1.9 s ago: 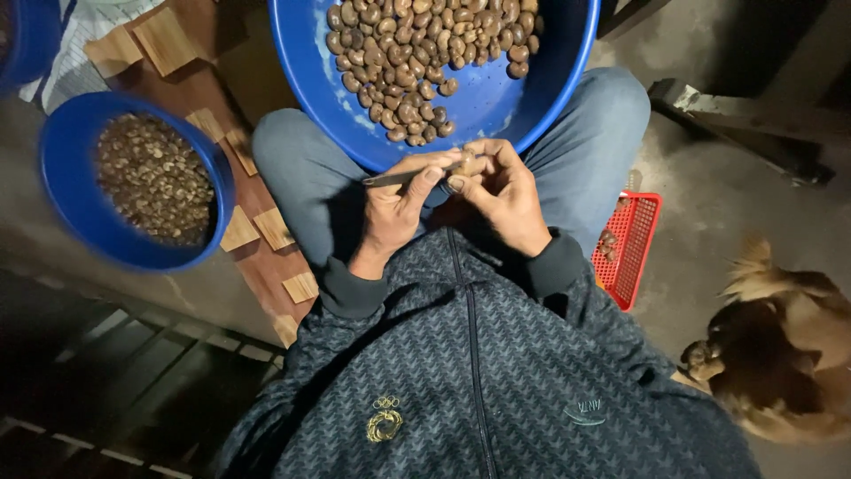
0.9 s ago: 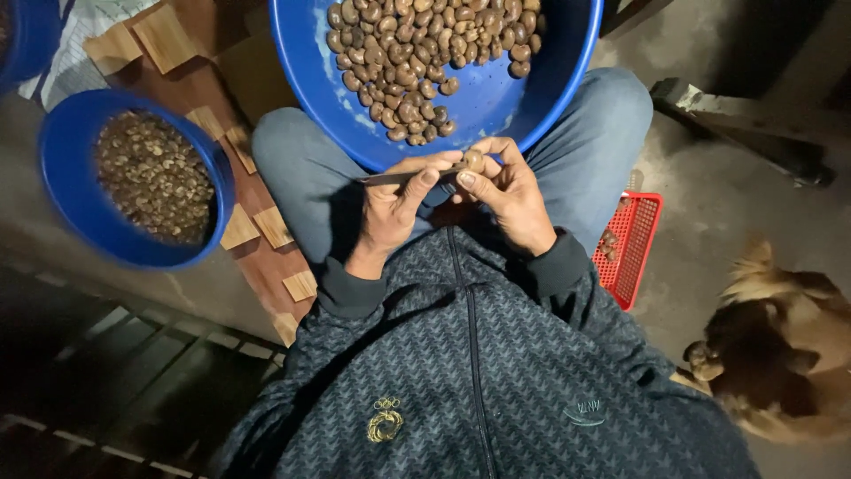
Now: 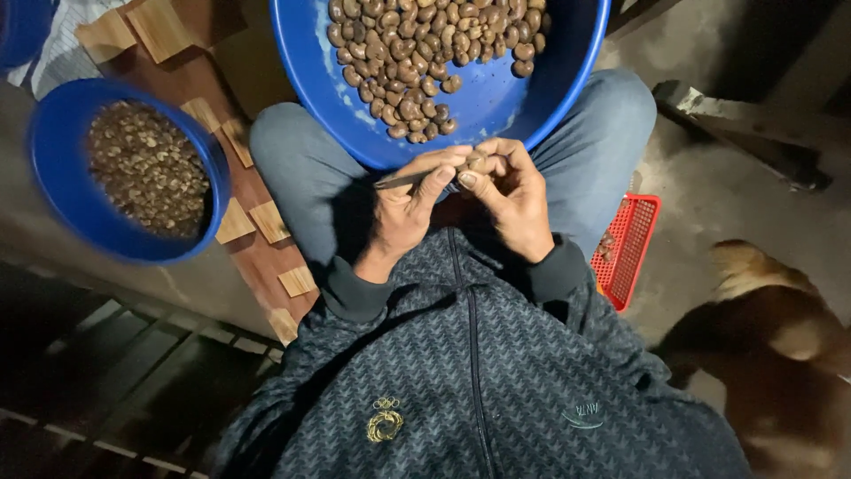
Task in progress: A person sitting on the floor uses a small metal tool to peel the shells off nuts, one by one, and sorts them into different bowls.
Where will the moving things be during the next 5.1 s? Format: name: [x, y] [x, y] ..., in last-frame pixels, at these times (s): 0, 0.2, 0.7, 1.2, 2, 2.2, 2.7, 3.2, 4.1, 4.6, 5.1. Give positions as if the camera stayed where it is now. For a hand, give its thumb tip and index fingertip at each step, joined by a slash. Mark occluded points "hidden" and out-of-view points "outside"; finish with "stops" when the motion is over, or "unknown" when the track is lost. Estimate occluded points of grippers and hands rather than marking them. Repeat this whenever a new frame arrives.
small flat metal blade: [411, 178] [416, 186] [408, 180] [408, 179] [404, 173] [407, 178] [400, 174] [405, 182] [367, 145] [395, 151] [363, 141]
brown nut: [477, 162] [478, 160] [478, 162] [479, 166] [478, 161] [480, 161] [473, 158] [472, 157] [719, 145] hidden hidden
left hand: [450, 169]/[460, 160] [461, 173]/[472, 164] [447, 168]/[463, 157] [452, 168]/[465, 159] [439, 163]/[457, 150] [448, 166]/[459, 155] [439, 160]/[452, 150] [447, 173]/[459, 167] [381, 137]/[398, 123] [408, 146]/[426, 138] [370, 131]/[398, 121]
right hand: [464, 176]/[477, 150] [466, 177]/[482, 147] [464, 176]/[483, 149] [465, 176]/[484, 150] [472, 172]/[492, 153] [473, 170]/[492, 152] [483, 166]/[486, 148] [476, 177]/[477, 140] [714, 152]/[726, 141] [648, 215]/[663, 209] [452, 127]/[443, 94]

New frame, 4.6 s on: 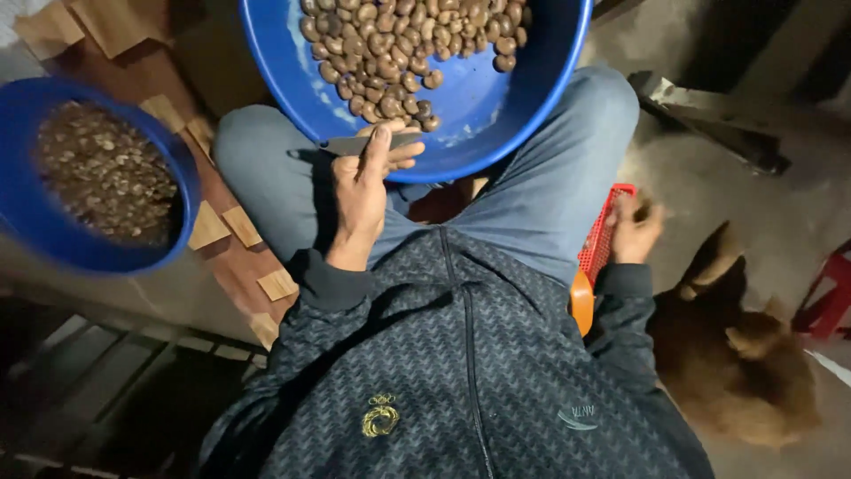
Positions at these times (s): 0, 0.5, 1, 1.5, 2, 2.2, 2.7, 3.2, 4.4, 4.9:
small flat metal blade: [370, 142] [335, 133] [327, 135] [344, 153] [388, 169] [389, 170] [391, 170] stops
brown nut: hidden hidden hidden [442, 121] [452, 148] [452, 152] [453, 154] [450, 151] [448, 159] [450, 160]
left hand: [383, 136]/[401, 128] [342, 122]/[371, 110] [349, 127]/[363, 114] [374, 142]/[388, 135] [430, 165]/[436, 158] [429, 162]/[439, 153] [431, 159]/[439, 151] [433, 163]/[439, 156] stops
right hand: [623, 198]/[637, 192] [426, 116]/[416, 82] [433, 112]/[425, 86] [443, 120]/[436, 118] [463, 151]/[447, 136] [461, 169]/[455, 126] [450, 177]/[450, 138] [447, 172]/[451, 133] [443, 176]/[447, 137] [445, 176]/[444, 144]

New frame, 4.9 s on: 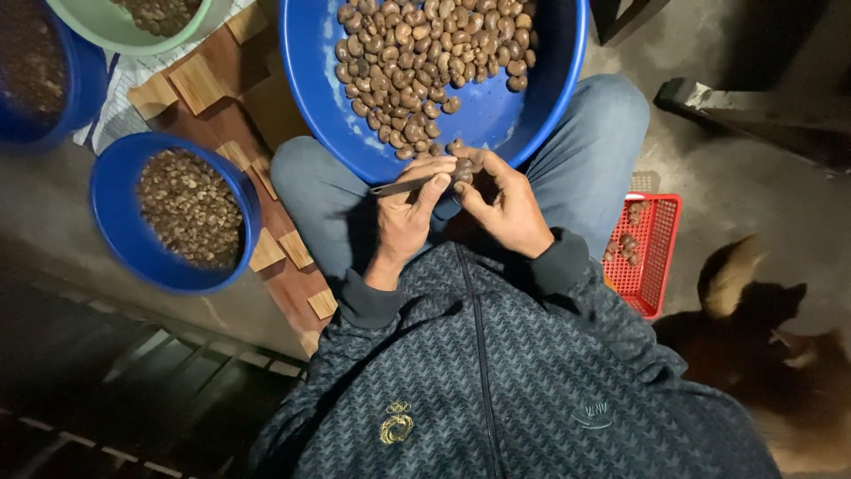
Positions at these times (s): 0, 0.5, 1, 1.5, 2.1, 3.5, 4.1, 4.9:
left hand: [446, 175]/[453, 170] [448, 174]/[456, 166] [441, 173]/[448, 166] [435, 170]/[443, 163] [428, 170]/[440, 162] [432, 172]/[441, 165] stops

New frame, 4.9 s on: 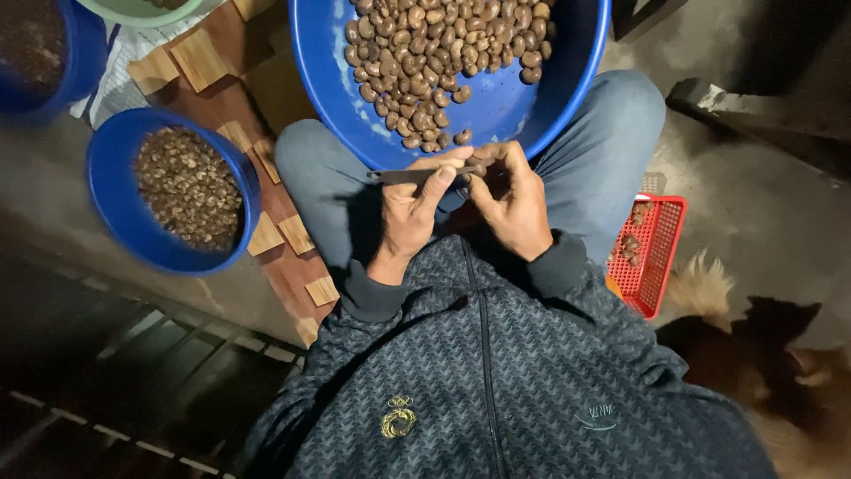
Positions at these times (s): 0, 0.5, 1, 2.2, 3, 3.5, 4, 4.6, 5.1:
small flat metal blade: [412, 176] [401, 173] [398, 170] [417, 178] [410, 175] [411, 177] [410, 178] [398, 163] [398, 161]
left hand: [449, 168]/[461, 165] [438, 163]/[454, 158] [435, 160]/[449, 156] [454, 171]/[465, 163] [445, 165]/[456, 160] [449, 166]/[460, 163] [448, 166]/[459, 161] [424, 159]/[434, 149] [418, 157]/[431, 151]
right hand: [469, 177]/[478, 159] [475, 167]/[474, 141] [477, 168]/[472, 140] [465, 178]/[471, 152] [473, 173]/[471, 146] [463, 178]/[468, 159] [465, 179]/[474, 167] [704, 144]/[717, 128] [639, 234]/[642, 240]

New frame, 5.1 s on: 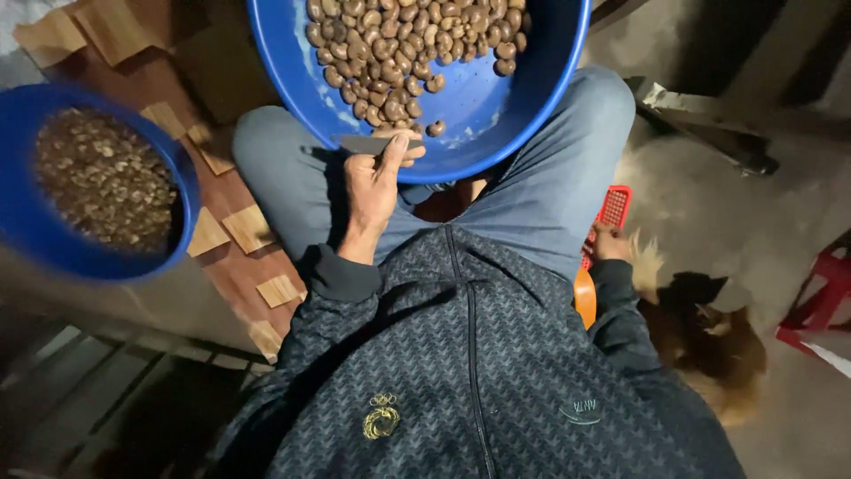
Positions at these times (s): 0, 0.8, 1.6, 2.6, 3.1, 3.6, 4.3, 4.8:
small flat metal blade: [379, 145] [367, 137] [352, 151] [416, 169] [419, 170] [416, 168] [413, 162] [419, 160]
brown nut: hidden hidden [432, 128] [478, 151] stops
left hand: [402, 142]/[413, 136] [386, 133]/[399, 129] [381, 137]/[396, 127] [457, 157]/[468, 147] stops
right hand: [598, 222]/[600, 228] [443, 115]/[434, 102] [438, 138]/[436, 126] [471, 168]/[482, 137] [462, 168]/[473, 134] stops

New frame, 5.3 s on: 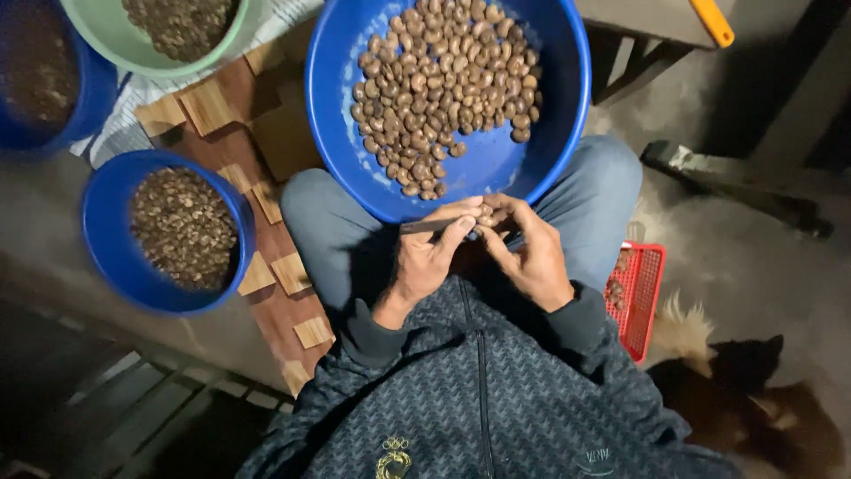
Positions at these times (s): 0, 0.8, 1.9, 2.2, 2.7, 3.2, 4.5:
small flat metal blade: [435, 225] [437, 227] [426, 222] [429, 223] [431, 220] [429, 225] [410, 205]
left hand: [472, 219]/[480, 213] [476, 223]/[484, 217] [466, 215]/[475, 206] [467, 215]/[475, 209] [469, 213]/[477, 203] [465, 212]/[473, 204] [430, 202]/[442, 194]
right hand: [479, 230]/[488, 201] [481, 231]/[490, 205] [486, 227]/[490, 198] [485, 227]/[486, 200] [496, 218]/[483, 201] [493, 217]/[482, 200] [671, 248]/[675, 246]

